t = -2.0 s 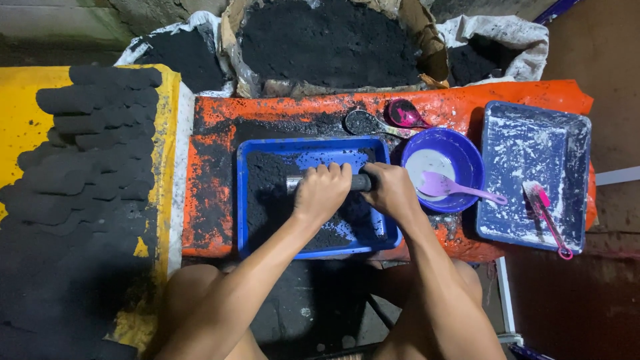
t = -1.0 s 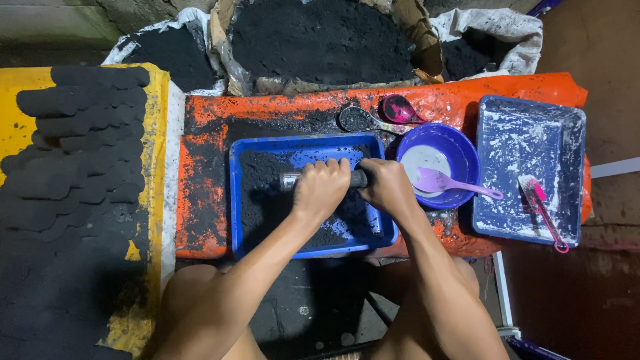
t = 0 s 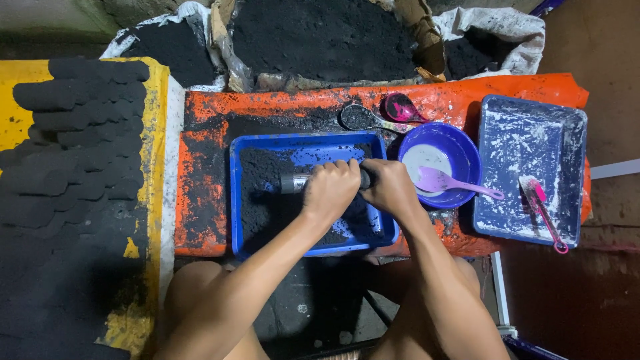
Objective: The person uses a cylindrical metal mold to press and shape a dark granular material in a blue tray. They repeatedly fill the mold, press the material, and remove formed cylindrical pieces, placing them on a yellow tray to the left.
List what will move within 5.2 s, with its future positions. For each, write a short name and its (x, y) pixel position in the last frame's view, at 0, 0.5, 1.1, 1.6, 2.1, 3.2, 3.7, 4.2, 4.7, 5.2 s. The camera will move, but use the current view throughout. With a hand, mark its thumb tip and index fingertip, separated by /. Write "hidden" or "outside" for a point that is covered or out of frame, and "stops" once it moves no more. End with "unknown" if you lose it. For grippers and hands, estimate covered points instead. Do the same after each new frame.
cylindrical metal mold: (325, 182) (327, 183) (328, 178) (324, 177) (313, 193) (310, 187) (316, 185) (318, 181) (311, 183) (321, 180)
black plunger rod: (366, 179) (367, 180) (366, 179) (365, 179) (349, 192) (343, 189) (346, 191) (347, 189) (341, 193) (350, 186)
dark cylindrical briquette: (287, 184) (288, 186) (287, 178) (284, 177) (272, 195) (270, 187) (279, 178) (282, 168) (274, 172) (284, 168)
left hand: (342, 166)/(341, 181) (346, 167)/(344, 184) (346, 168)/(347, 178) (339, 167)/(341, 175) (325, 183)/(329, 189) (324, 180)/(327, 182) (329, 181)/(332, 184) (332, 181)/(334, 185) (325, 181)/(324, 193) (332, 180)/(335, 185)
right hand: (360, 184)/(368, 182) (360, 186)/(367, 183) (365, 189)/(365, 180) (364, 180)/(364, 175) (342, 198)/(346, 189) (337, 198)/(338, 190) (333, 199)/(349, 206) (333, 209)/(343, 209) (330, 199)/(335, 191) (331, 206)/(341, 205)

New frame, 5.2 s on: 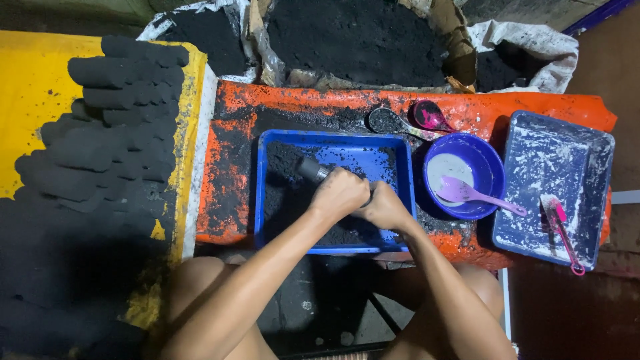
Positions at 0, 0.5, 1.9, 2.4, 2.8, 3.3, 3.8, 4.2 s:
cylindrical metal mold: (343, 184) (366, 178) stops
black plunger rod: (372, 193) (395, 186) (400, 179) (402, 179) (399, 178) (399, 178) (401, 178) (394, 179)
dark cylindrical briquette: (308, 168) hidden (330, 165) (330, 166) (330, 167) (329, 168) (331, 169) hidden
left hand: (355, 185)/(357, 190) (350, 194)/(371, 166) (324, 176)/(330, 157) (326, 179)/(331, 156) (328, 179)/(333, 159) (326, 178)/(330, 161) (328, 180)/(330, 163) (335, 187)/(339, 165)
right hand: (351, 211)/(361, 211) (377, 197)/(380, 188) (396, 188)/(393, 171) (396, 188)/(392, 170) (395, 189)/(392, 171) (398, 189)/(393, 172) (398, 188)/(393, 171) (390, 189)/(387, 176)

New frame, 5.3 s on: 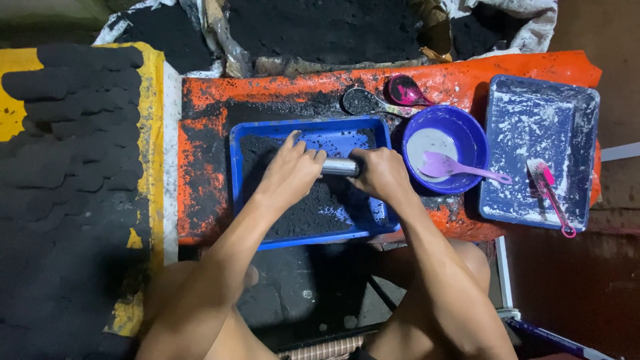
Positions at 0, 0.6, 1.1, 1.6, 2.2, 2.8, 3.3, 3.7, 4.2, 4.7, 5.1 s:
cylindrical metal mold: (330, 166) (340, 156) stops
black plunger rod: (360, 167) (378, 158) (377, 158) (378, 156) stops
left hand: (317, 176)/(319, 156) (303, 169)/(304, 140) (302, 173)/(303, 150) stops
right hand: (357, 177)/(355, 163) (368, 170)/(366, 154) (369, 169)/(368, 151) (375, 170)/(370, 148) (381, 169)/(372, 147) (373, 172)/(369, 149) (372, 170)/(368, 148) (374, 170)/(369, 148) (378, 169)/(371, 147) stops

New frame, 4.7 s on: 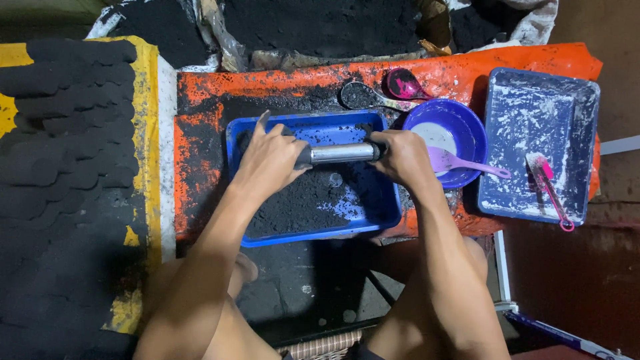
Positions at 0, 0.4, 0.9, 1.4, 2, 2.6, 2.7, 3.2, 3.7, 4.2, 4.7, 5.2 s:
cylindrical metal mold: (342, 153) (341, 152) (341, 152) (343, 152) (352, 145) (340, 162) stops
black plunger rod: (380, 151) (379, 150) (379, 150) (381, 150) (389, 145) (372, 160) (370, 160) hidden hidden hidden hidden hidden
dark cylindrical briquette: (300, 156) (299, 155) (300, 155) (300, 154) (291, 151) (290, 158) (291, 156) (284, 136) (317, 157) (312, 156) (313, 150) (318, 148)
left hand: (301, 170)/(302, 147) (302, 167)/(302, 146) (301, 167)/(303, 146) (302, 167)/(303, 147) (291, 163)/(293, 142) (294, 168)/(300, 152) (298, 167)/(303, 147) (304, 138)/(297, 126) (325, 131)/(314, 146) (322, 147)/(314, 156) (334, 150)/(318, 145) (325, 140)/(323, 147)
right hand: (379, 163)/(370, 141) (378, 161)/(368, 140) (380, 161)/(369, 140) (379, 161)/(369, 141) (388, 156)/(378, 139) (371, 170)/(369, 158) (369, 172)/(366, 156) (339, 175)/(344, 137) (315, 173)/(324, 149) (315, 173)/(322, 149) (317, 169)/(325, 138) (317, 163)/(329, 130)

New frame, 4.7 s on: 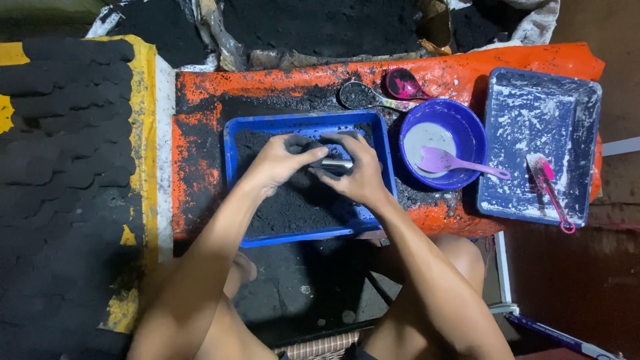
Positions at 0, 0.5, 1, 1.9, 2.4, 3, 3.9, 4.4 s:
dark cylindrical briquette: (311, 151) (316, 149) (321, 148) (319, 151) (260, 185) outside outside outside
left hand: (332, 152)/(316, 146) (323, 141)/(321, 149) (333, 149)/(322, 138) (326, 162)/(317, 142) (268, 188)/(259, 159) outside outside outside
right hand: (315, 171)/(323, 139) (314, 165)/(327, 131) (319, 161)/(332, 142) (328, 160)/(341, 127) (365, 209)/(373, 177) (372, 220)/(384, 189) (366, 222)/(380, 195) (366, 220)/(383, 190)

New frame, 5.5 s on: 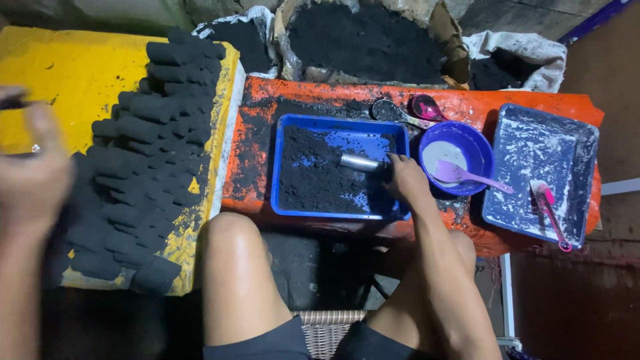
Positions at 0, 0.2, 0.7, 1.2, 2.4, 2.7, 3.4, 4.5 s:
cylindrical metal mold: (361, 163) (361, 163) (351, 170) (345, 161) (325, 158) (320, 162) (324, 155) (316, 141)
black plunger rod: (385, 170) (383, 168) (385, 170) (396, 173) (370, 179) (368, 172) (375, 167) (383, 156)
left hand: (46, 109)/(26, 88) (271, 149)/(268, 139) (339, 174)/(350, 156) (327, 160)/(343, 146) (311, 155)/(323, 143) (308, 162)/(310, 154) (311, 157)/(317, 147) (308, 132)/(318, 122)
right hand: (386, 185)/(389, 152) (388, 174)/(386, 162) (387, 182)/(383, 160) (413, 179)/(409, 177) (376, 184)/(377, 189) (390, 186)/(385, 171) (384, 183)/(385, 161) (390, 177)/(395, 161)

